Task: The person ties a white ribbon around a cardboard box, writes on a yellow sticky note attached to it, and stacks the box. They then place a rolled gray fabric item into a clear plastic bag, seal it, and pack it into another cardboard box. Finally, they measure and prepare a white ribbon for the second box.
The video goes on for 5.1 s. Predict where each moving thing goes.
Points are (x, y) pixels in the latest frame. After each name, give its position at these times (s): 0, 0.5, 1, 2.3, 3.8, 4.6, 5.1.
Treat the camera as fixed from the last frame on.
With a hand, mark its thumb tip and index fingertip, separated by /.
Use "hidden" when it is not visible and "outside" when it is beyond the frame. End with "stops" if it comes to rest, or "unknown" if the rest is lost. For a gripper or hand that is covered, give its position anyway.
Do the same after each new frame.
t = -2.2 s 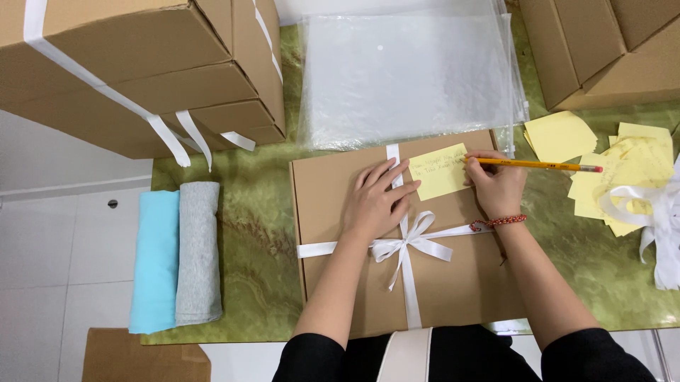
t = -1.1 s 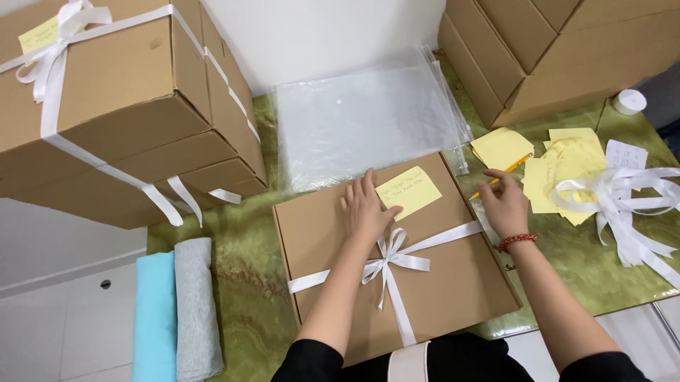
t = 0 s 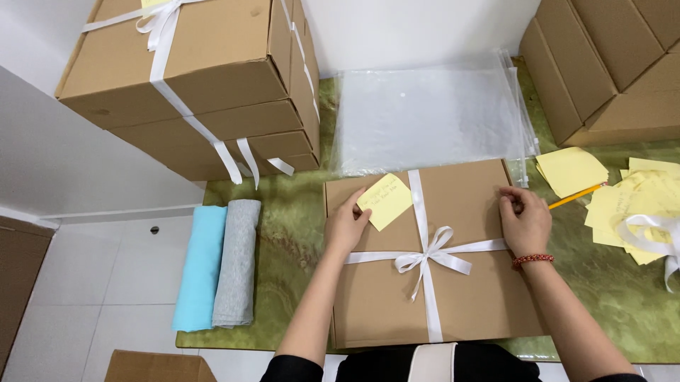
yellow sticky note with handwriting: (385, 201) (409, 218) (409, 220) (409, 219) outside outside outside
cardboard box with white ribbon bow: (427, 255) (427, 255) (427, 255) (429, 251) outside outside outside
left hand: (367, 213)/(364, 188) (384, 224)/(389, 200) (385, 227)/(385, 199) (349, 219)/(348, 205) (40, 132)/(88, 87) (199, 78)/(136, 67) (206, 81)/(150, 67)
right hand: (504, 200)/(502, 191) (464, 192)/(464, 183) (416, 200)/(438, 183) (505, 209)/(523, 195) outside outside outside

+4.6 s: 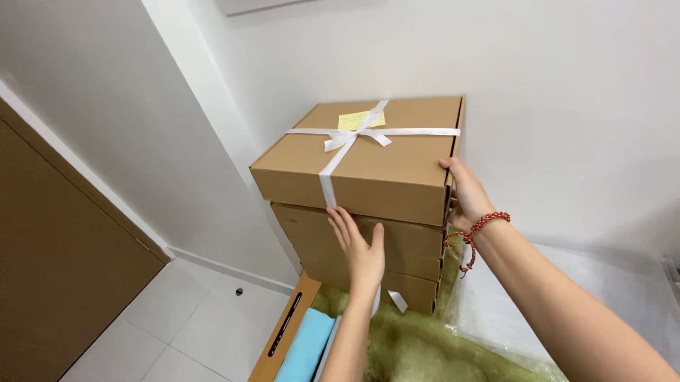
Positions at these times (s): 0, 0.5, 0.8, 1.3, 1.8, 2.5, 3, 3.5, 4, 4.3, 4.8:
cardboard box with white ribbon bow: (361, 154) (362, 151) (349, 159) stops
clear plastic zip bag: (568, 313) (568, 313) (568, 313) (568, 313) (566, 313) (558, 340) (569, 358) (564, 370) (562, 368) (557, 347) (563, 350)
left hand: (379, 226)/(338, 206) (381, 227)/(344, 206) (386, 228)/(345, 206) (390, 250)/(347, 222) outside outside outside outside outside/(486, 364) outside outside
right hand: (438, 156)/(446, 163) (463, 184)/(462, 179) (441, 242)/(454, 218) (464, 267)/(479, 242) outside outside outside outside outside outside outside

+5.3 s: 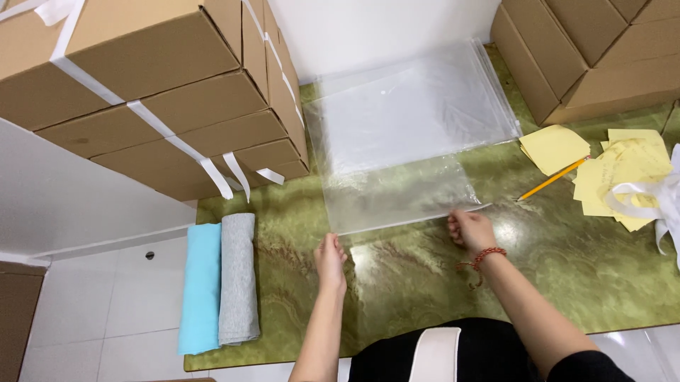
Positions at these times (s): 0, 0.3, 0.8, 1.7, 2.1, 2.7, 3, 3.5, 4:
clear plastic zip bag: (388, 154) (389, 156) (395, 163) (408, 169) (413, 153) (408, 162) stops
rolled gray fabric: (238, 279) (238, 279) (238, 279) (238, 279) (238, 279) (235, 272) (252, 275) (322, 258) (465, 212)
left hand: (337, 235)/(337, 247) (328, 238)/(331, 245) (412, 245)/(404, 228) (395, 221)/(398, 203) (403, 225)/(412, 212) (245, 256)/(232, 249) (250, 271)/(228, 271) (326, 265)/(305, 248) (423, 232)/(411, 209)
right hand: (450, 211)/(449, 221) (480, 207)/(477, 216) (497, 201)/(491, 213) (383, 216)/(383, 190) (378, 188)/(385, 145) (397, 238)/(395, 207) (397, 248)/(394, 229) (390, 241)/(385, 238) (464, 199)/(458, 203)

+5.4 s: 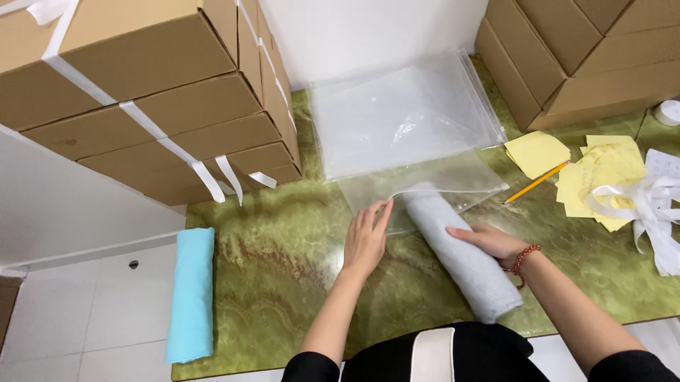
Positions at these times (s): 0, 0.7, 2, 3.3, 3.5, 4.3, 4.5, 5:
clear plastic zip bag: (402, 154) (404, 163) (400, 152) (397, 172) (390, 171) (398, 171) (400, 169) (401, 176)
rolled gray fabric: (461, 251) (418, 188) (378, 122) (369, 117) stops
left hand: (378, 230)/(391, 202) (390, 255)/(410, 238) (378, 223)/(371, 231) (342, 217)/(325, 207) (346, 181)/(327, 163) (366, 156)/(356, 137) (370, 157)/(362, 137) (359, 173)/(341, 152)
right hand: (450, 233)/(452, 240) (415, 193)/(426, 199) (368, 155)/(364, 136) (411, 285)/(399, 270) (401, 191)/(394, 181) (387, 148)/(388, 129) (368, 156)/(363, 140) (411, 156)/(420, 138)

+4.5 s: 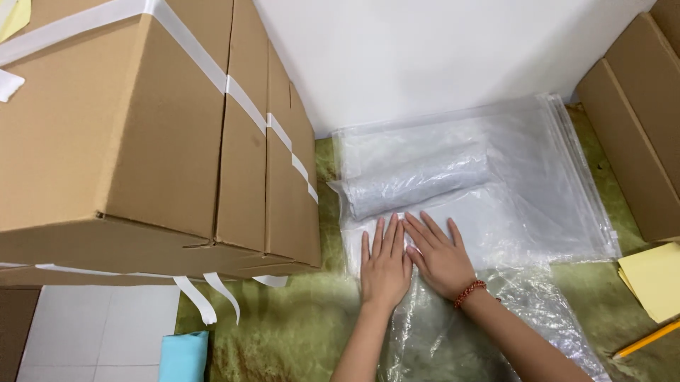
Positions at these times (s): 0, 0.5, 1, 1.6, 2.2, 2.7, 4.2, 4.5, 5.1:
clear plastic zip bag: (452, 271) (453, 282) (444, 278) (430, 300) (429, 308) (430, 312) (427, 314) (429, 318) (443, 301)
left hand: (412, 253)/(403, 224) (396, 280)/(374, 251) outside/(422, 359) outside/(384, 367) outside outside outside outside outside
right hand: (409, 249)/(404, 223) (471, 260)/(484, 230) (537, 358)/(548, 325) outside outside outside (540, 375)/(533, 373) (552, 373)/(544, 375) (595, 352)/(587, 347)

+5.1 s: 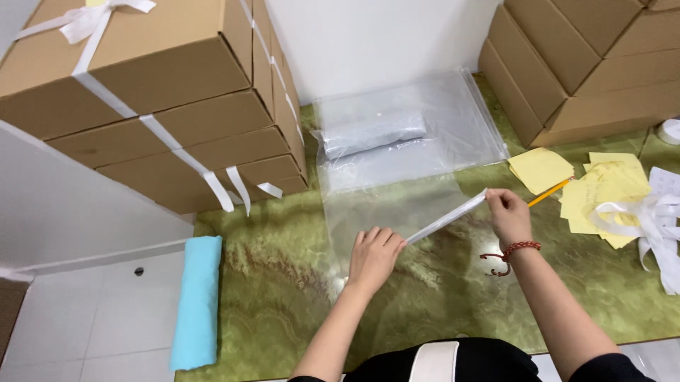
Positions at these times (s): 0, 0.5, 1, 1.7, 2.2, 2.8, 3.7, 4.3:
clear plastic zip bag: (393, 186) (392, 182) (399, 196) (401, 168) (415, 161) (412, 226) (415, 221) (419, 240)
rolled gray fabric: (373, 134) (373, 134) (373, 134) (377, 126) (404, 157) (403, 192) (407, 191) (418, 228)
left hand: (406, 243)/(396, 250) (350, 263)/(345, 262) (332, 216)/(325, 211) (327, 168)/(333, 172) (327, 175)/(330, 175) (351, 265)/(342, 265) (348, 196)/(342, 199) (357, 213)/(352, 214)
right hand: (486, 195)/(482, 196) (498, 198)/(496, 206) (479, 185)/(473, 185) (468, 139)/(471, 152) (499, 146)/(490, 152) (491, 249)/(496, 251) (453, 169)/(459, 173) (467, 210)/(466, 215)

